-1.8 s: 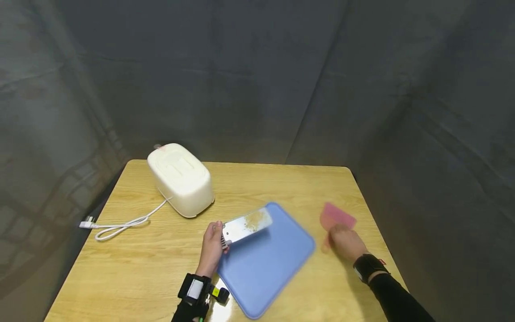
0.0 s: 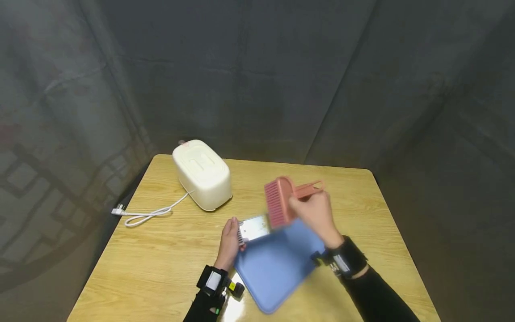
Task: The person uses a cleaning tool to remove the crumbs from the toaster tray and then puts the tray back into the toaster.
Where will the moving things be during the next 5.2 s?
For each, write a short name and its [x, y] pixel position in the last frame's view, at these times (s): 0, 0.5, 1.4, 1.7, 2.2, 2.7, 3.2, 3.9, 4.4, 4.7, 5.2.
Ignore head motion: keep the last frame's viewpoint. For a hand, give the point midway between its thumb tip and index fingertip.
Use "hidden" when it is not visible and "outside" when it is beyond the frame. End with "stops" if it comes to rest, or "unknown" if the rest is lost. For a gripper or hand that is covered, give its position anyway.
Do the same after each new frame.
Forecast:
metal crumb tray: [257, 228] [241, 235] [241, 236] [241, 236] [245, 235] [250, 234] [254, 233] [258, 233] stops
pink hand brush: [284, 199] [258, 220] [259, 223] [260, 223] [264, 221] [275, 220] [284, 221] [293, 220] [298, 219] [299, 218] [304, 217]
right hand: [297, 197] [267, 214] [269, 216] [270, 216] [275, 215] [285, 215] [296, 215] [306, 214] [311, 214] [312, 214] [318, 211]

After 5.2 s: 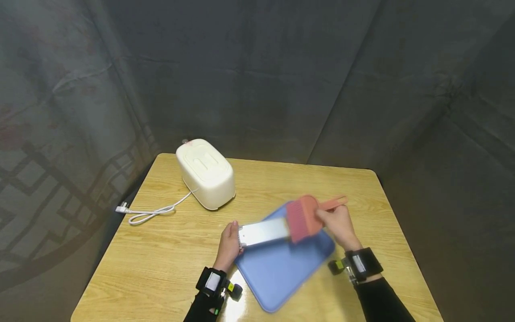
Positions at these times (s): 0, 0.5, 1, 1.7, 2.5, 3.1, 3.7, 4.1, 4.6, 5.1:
metal crumb tray: [265, 232] [255, 233] [246, 237] [246, 237] [250, 235] [255, 235] [260, 234] [263, 234] stops
pink hand brush: [307, 216] [285, 210] [265, 220] [265, 224] [275, 223] [282, 222] [291, 222] [298, 220] [304, 220] [309, 218]
right hand: [321, 212] [298, 205] [276, 213] [276, 219] [286, 217] [295, 216] [304, 217] [312, 215] [318, 215] [323, 213]

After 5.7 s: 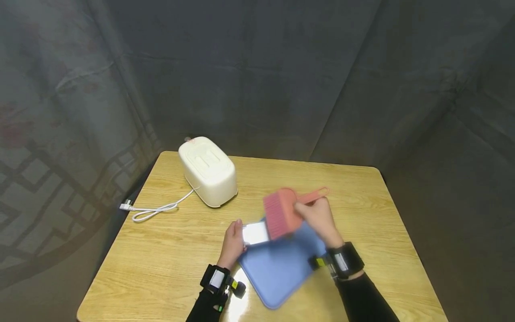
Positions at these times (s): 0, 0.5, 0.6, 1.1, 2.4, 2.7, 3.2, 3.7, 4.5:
pink hand brush: [286, 210] [269, 220] [267, 222] [265, 226] [286, 224] [292, 223] [300, 222] [304, 223] [309, 221]
right hand: [300, 206] [280, 214] [279, 217] [276, 222] [298, 220] [305, 219] [313, 218] [317, 220] [323, 218]

